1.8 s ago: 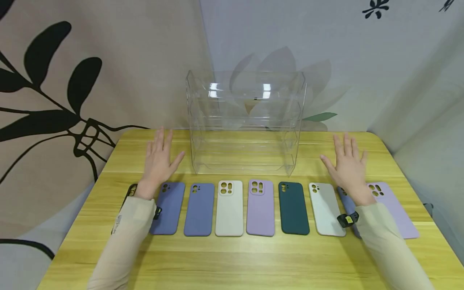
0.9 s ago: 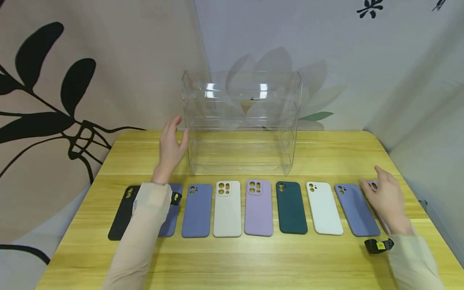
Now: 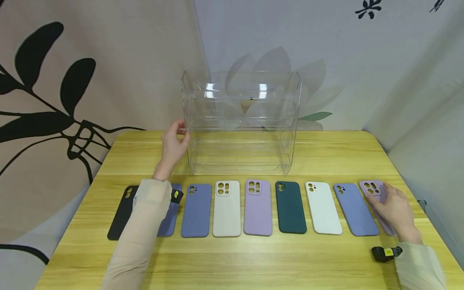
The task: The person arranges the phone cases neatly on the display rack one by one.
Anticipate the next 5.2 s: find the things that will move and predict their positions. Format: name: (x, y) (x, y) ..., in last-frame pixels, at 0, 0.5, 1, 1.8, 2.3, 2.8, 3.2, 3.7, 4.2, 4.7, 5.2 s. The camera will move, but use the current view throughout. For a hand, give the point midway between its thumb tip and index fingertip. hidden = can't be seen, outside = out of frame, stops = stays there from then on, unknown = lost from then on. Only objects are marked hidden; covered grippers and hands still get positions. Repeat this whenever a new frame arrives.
lilac phone case: (383, 208) (383, 208) (383, 207) (385, 199) (375, 187) (356, 176) (341, 166) (319, 158) (281, 150) (252, 141) (224, 116)
right hand: (372, 189) (369, 190) (369, 190) (371, 179) (364, 168) (345, 159) (331, 150) (310, 141) (273, 134) (243, 124) (219, 98)

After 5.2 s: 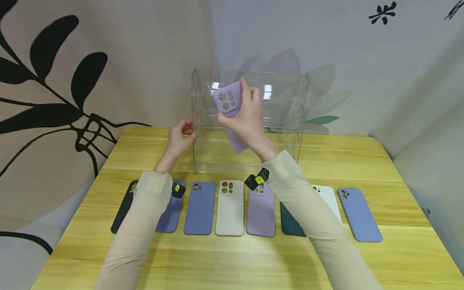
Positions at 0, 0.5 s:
lilac phone case: (234, 116) (219, 88)
right hand: (228, 97) (213, 68)

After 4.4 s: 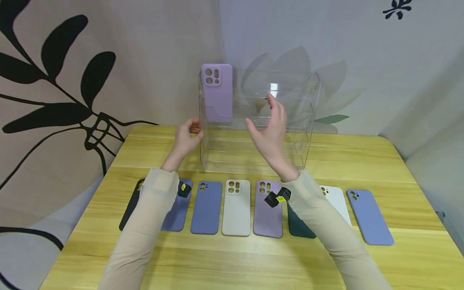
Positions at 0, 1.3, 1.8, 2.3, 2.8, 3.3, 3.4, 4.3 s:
right hand: (254, 107) (315, 165) (344, 178) (358, 187) (359, 192) (357, 195) (357, 195) (358, 188)

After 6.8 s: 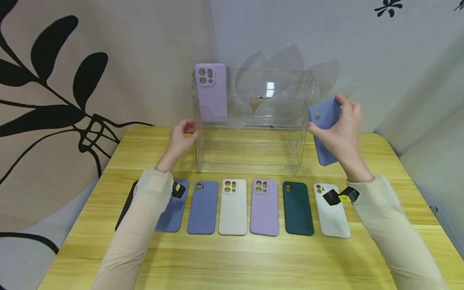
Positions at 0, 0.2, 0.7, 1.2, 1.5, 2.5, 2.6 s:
periwinkle blue phone case: (327, 132) (319, 125) (294, 113) (272, 97) (265, 88) (255, 89) (255, 90)
right hand: (320, 109) (312, 103) (288, 88) (266, 74) (260, 64) (251, 67) (251, 68)

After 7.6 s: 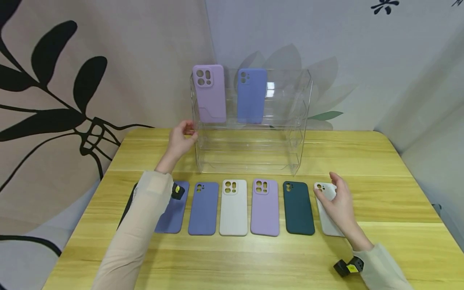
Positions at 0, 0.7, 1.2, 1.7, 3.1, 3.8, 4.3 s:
white phone case: (331, 209) (331, 209) (332, 209) (332, 208) (326, 180) (323, 162) (318, 150)
right hand: (319, 182) (320, 193) (321, 194) (323, 191) (319, 165) (317, 147) (312, 133)

